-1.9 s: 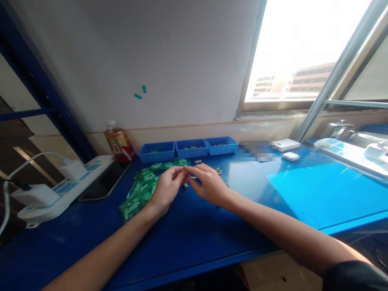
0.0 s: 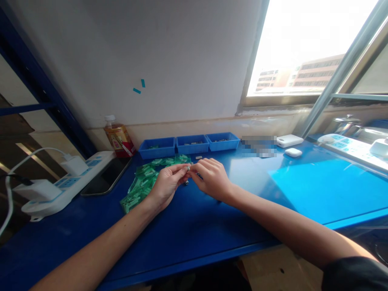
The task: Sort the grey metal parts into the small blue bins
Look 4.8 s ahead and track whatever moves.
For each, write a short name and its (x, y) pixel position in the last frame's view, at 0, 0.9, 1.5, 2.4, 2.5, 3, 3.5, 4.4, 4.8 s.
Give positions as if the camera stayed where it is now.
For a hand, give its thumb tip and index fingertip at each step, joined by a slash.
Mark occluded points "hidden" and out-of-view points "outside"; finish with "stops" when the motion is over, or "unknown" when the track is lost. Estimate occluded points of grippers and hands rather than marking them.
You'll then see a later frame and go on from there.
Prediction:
small grey metal part: hidden hidden hidden (190, 181) (190, 182) (190, 174) (190, 171) hidden hidden
small grey metal part: hidden hidden hidden hidden hidden hidden hidden (192, 179) (190, 170)
left hand: (192, 169)/(192, 166) (191, 168)/(190, 177) (190, 171)/(192, 171) (189, 185)/(191, 183) (189, 184)/(191, 183) (187, 170)/(185, 169) (187, 172)/(189, 171) (188, 181)/(191, 181) (188, 173)/(189, 171)
right hand: (190, 171)/(192, 174) (190, 177)/(197, 182) (191, 173)/(189, 174) (211, 159)/(202, 155) (206, 163)/(197, 160) (190, 179)/(190, 173) (191, 173)/(191, 172) (196, 172)/(195, 167) (192, 174)/(192, 170)

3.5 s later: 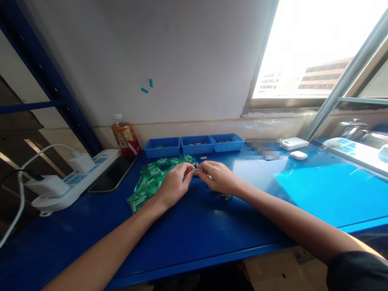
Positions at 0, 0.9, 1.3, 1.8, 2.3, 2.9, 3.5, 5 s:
small grey metal part: hidden (198, 179) (197, 170) (198, 169) (205, 141) hidden hidden hidden
left hand: (194, 172)/(195, 171) (194, 180)/(197, 181) (195, 172)/(196, 171) (197, 172)/(196, 172) (208, 182)/(209, 171) (203, 182)/(205, 174) (202, 182)/(203, 177) (202, 172)/(202, 171)
right hand: (198, 173)/(198, 172) (202, 172)/(201, 167) (199, 174)/(198, 170) (199, 175)/(198, 168) (204, 140)/(206, 136) (208, 168)/(210, 169) (202, 166)/(203, 167) (201, 168)/(199, 170)

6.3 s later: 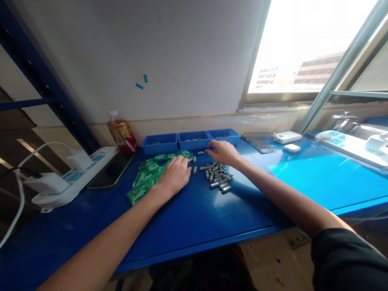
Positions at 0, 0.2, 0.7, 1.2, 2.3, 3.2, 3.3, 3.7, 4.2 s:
small grey metal part: (194, 159) (194, 159) (193, 157) (202, 140) hidden hidden hidden hidden hidden
small grey metal part: hidden hidden hidden hidden hidden hidden (204, 167) (204, 164) (199, 158)
left hand: (191, 167)/(191, 162) (191, 162)/(189, 161) (193, 154)/(195, 160) (198, 171)/(196, 168) (208, 169)/(204, 163) (203, 170)/(203, 168) (203, 170)/(203, 168) (204, 169)/(203, 167) (198, 160)/(197, 160)
right hand: (207, 151)/(209, 147) (199, 156)/(200, 153) (195, 162)/(194, 159) (202, 141)/(204, 139) (200, 143)/(200, 138) (209, 164)/(206, 167) (209, 164)/(207, 166) (207, 163)/(206, 165) (202, 158)/(200, 159)

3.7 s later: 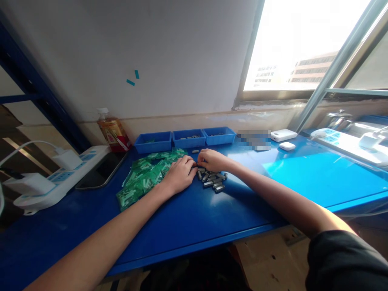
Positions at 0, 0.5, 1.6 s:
small grey metal part: (198, 164) (191, 157) hidden
left hand: (197, 168)/(196, 167) (191, 159)/(190, 159) (200, 174)/(200, 166)
right hand: (200, 163)/(199, 165) (194, 157)/(193, 159) (206, 153)/(201, 160)

